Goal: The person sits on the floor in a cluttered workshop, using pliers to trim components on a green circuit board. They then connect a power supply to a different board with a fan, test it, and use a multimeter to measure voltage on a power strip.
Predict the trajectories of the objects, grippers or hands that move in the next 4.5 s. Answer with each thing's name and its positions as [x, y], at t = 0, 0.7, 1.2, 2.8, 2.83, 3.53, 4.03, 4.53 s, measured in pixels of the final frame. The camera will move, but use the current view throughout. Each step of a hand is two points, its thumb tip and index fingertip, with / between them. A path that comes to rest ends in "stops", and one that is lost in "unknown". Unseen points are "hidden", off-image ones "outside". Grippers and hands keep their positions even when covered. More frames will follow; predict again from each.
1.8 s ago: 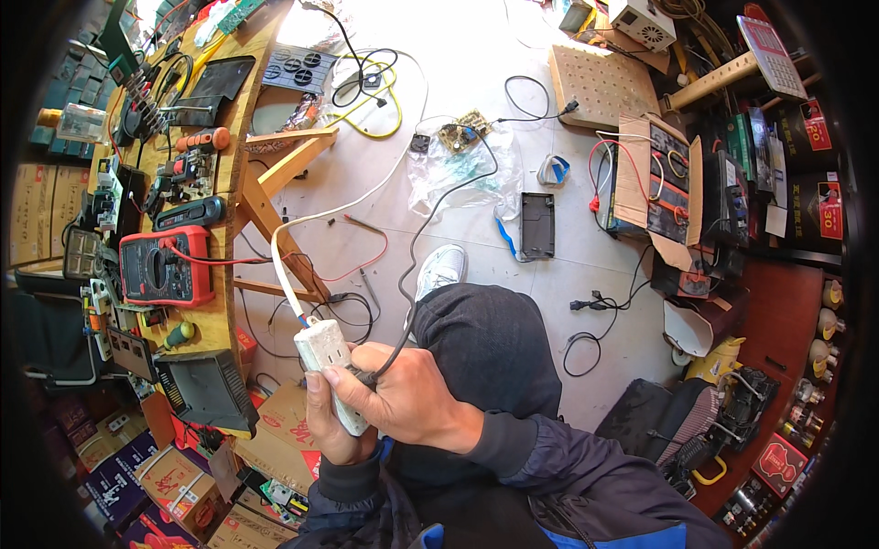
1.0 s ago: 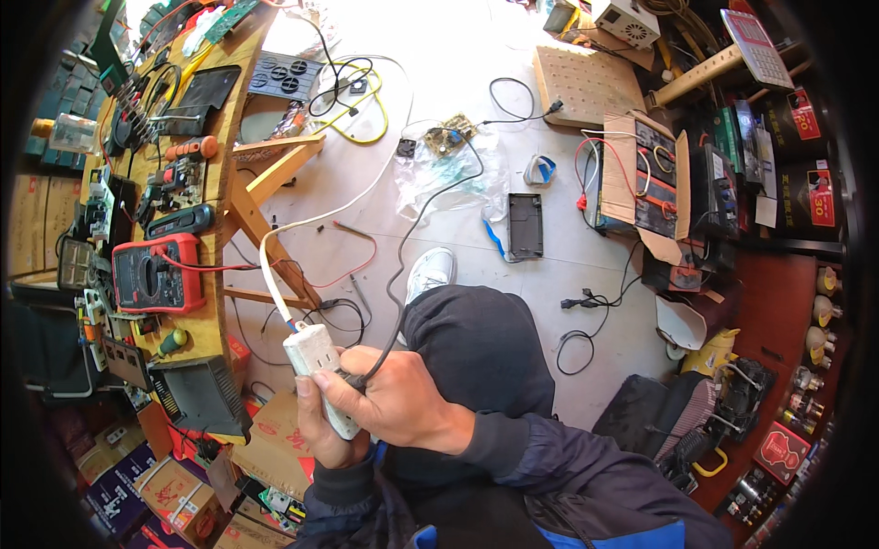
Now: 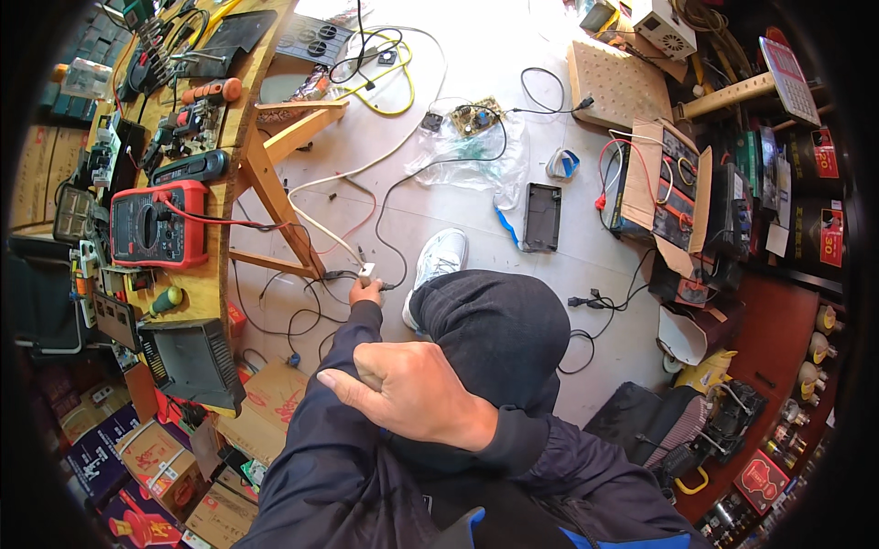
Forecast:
white power strip: [365, 277] [363, 316] [363, 316] hidden hidden hidden hidden hidden
red digital multimeter: [157, 225] [157, 225] [157, 225] outside outside outside outside outside
left hand: [379, 279]/[371, 279] [387, 349]/[384, 334] [261, 485]/[276, 475] outside/[368, 495] outside/[369, 496] outside/[355, 485] [233, 532]/[298, 446] [303, 543]/[327, 444]
right hand: [331, 378]/[391, 386] [342, 358]/[390, 372] [221, 272]/[213, 200] outside outside outside/[378, 534] [404, 541]/[417, 523] [343, 531]/[380, 511]

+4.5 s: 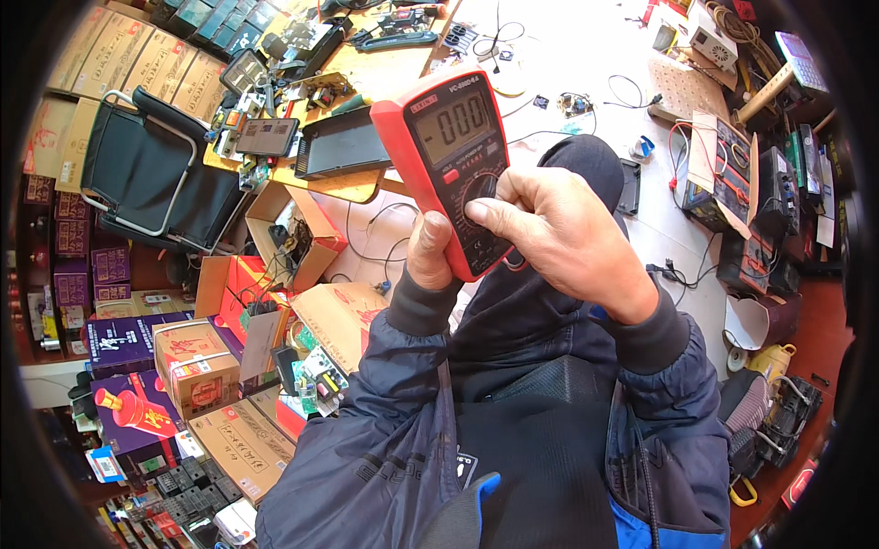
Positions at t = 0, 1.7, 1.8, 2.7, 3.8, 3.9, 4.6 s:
red digital multimeter: [450, 172] hidden hidden [618, 170] [656, 185] stops
pair of gray test probes with red and black leads: hidden [757, 478] [745, 488] [745, 163] [727, 126] [725, 122] [720, 146]
right hand: [477, 204]/[508, 223] [803, 435]/[790, 448] [801, 449]/[781, 469] [739, 103]/[728, 104] [758, 122]/[750, 108] [745, 120]/[737, 106] [745, 137]/[734, 126]

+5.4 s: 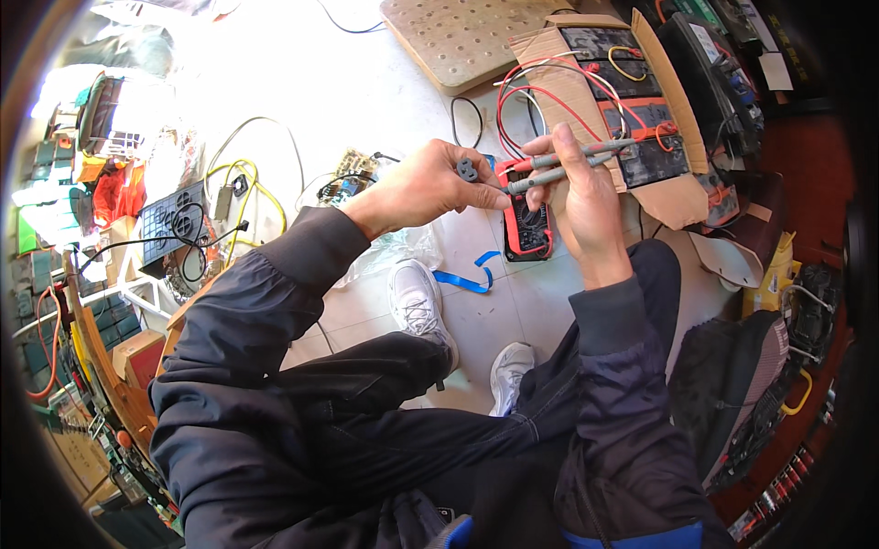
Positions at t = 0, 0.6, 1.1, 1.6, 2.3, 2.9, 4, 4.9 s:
pair of gray test probes with red and black leads: [566, 162] [604, 213] [585, 216] [570, 219] [583, 208] [584, 202] [589, 176] [589, 174]
black charger output connector with cord: [467, 169] [498, 174] [499, 186] [497, 165] [495, 177] [498, 177] [503, 161] [502, 161]
left hand: [505, 208]/[493, 197] [491, 189]/[495, 174] [498, 201]/[498, 178] [501, 185]/[508, 156] [498, 197]/[507, 170] [493, 192]/[502, 161] [496, 178]/[501, 143] unknown
right hand: [568, 128]/[531, 148] [598, 199]/[578, 176] [568, 204]/[550, 182] [563, 213]/[557, 186] [591, 187]/[587, 174] [585, 178]/[579, 167] [576, 155]/[572, 145] [574, 157]/[569, 147]

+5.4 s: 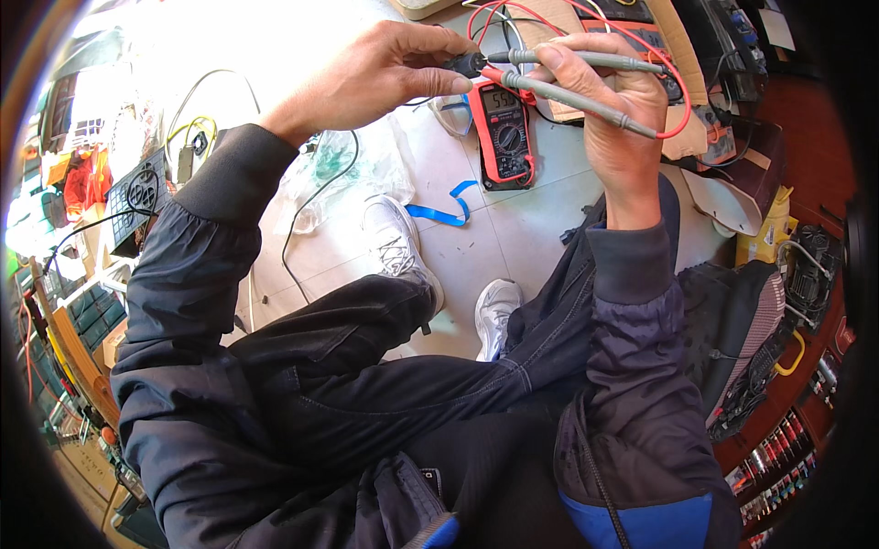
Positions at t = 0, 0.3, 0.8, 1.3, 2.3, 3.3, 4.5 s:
red digital multimeter: [503, 135] [503, 135] [503, 135] [503, 135] [503, 135] [562, 207] hidden
pair of gray test probes with red and black leads: [574, 80] [575, 82] [571, 92] [566, 76] [566, 177] hidden hidden
black charger output connector with cord: [467, 65] [465, 67] [459, 73] [460, 62] [415, 45] [430, 149] hidden
left hand: [463, 89]/[471, 55] [467, 92]/[472, 57] [467, 98]/[479, 68] [464, 86]/[469, 53] [420, 60]/[429, 39] [432, 116]/[451, 96] unknown
right hand: [555, 57]/[549, 49] [551, 58]/[546, 52] [542, 66]/[539, 54] [534, 93]/[550, 24] [543, 168]/[532, 163] [557, 302]/[558, 194] unknown

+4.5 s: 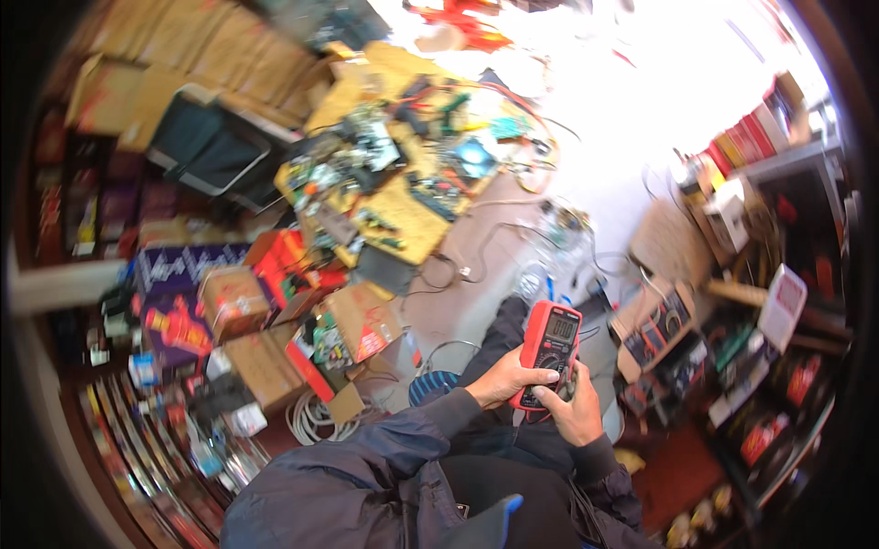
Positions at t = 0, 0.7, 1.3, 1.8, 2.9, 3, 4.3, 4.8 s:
red digital multimeter: [548, 357] [327, 459] outside hidden outside outside outside outside
left hand: [556, 375]/[560, 349] [338, 460]/[337, 437] outside unknown
right hand: [539, 392]/[564, 364] [451, 368]/[452, 370] [475, 391]/[467, 367] [466, 409]/[470, 389] [295, 508]/[261, 492] [278, 532]/[242, 514] outside outside

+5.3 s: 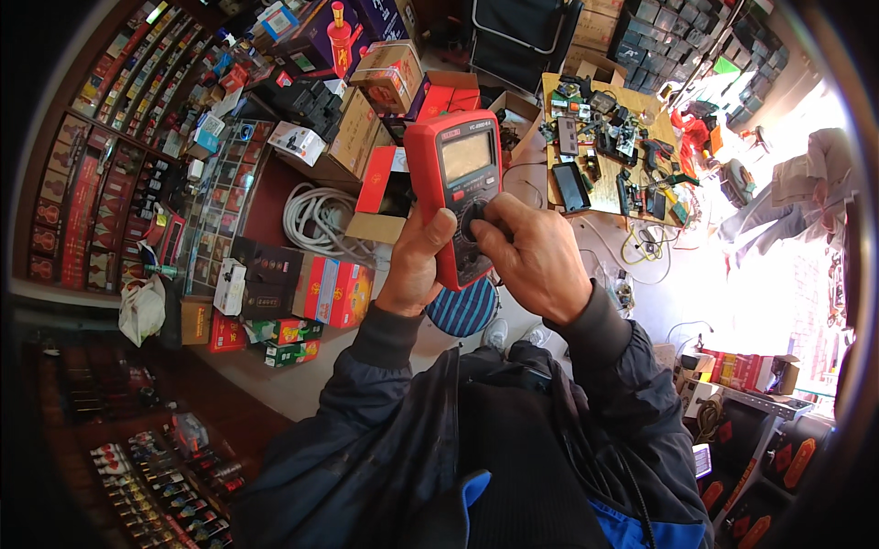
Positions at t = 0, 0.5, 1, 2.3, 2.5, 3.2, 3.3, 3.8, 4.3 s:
red digital multimeter: [457, 198] [435, 170] [344, 86] [509, 258] [482, 213] [537, 334] [559, 337] [593, 251] [600, 218]
pair of gray test probes with red and black leads: hidden hidden hidden [447, 381] [580, 252] [584, 279] [584, 283] [627, 305] [624, 255]
left hand: [443, 215]/[456, 181] [392, 188]/[433, 146] [349, 110]/[371, 77] [469, 319]/[494, 219] [473, 280]/[464, 197] [506, 338]/[534, 303] [525, 338]/[552, 308] [579, 238]/[588, 268] [565, 215]/[566, 225]
right hand: [482, 230]/[500, 234] [479, 290]/[473, 263] [557, 298]/[555, 298] [520, 284]/[517, 281] [535, 272]/[532, 271] [559, 303]/[554, 294] [577, 297]/[570, 289] [617, 280]/[592, 252] [615, 225]/[603, 211]

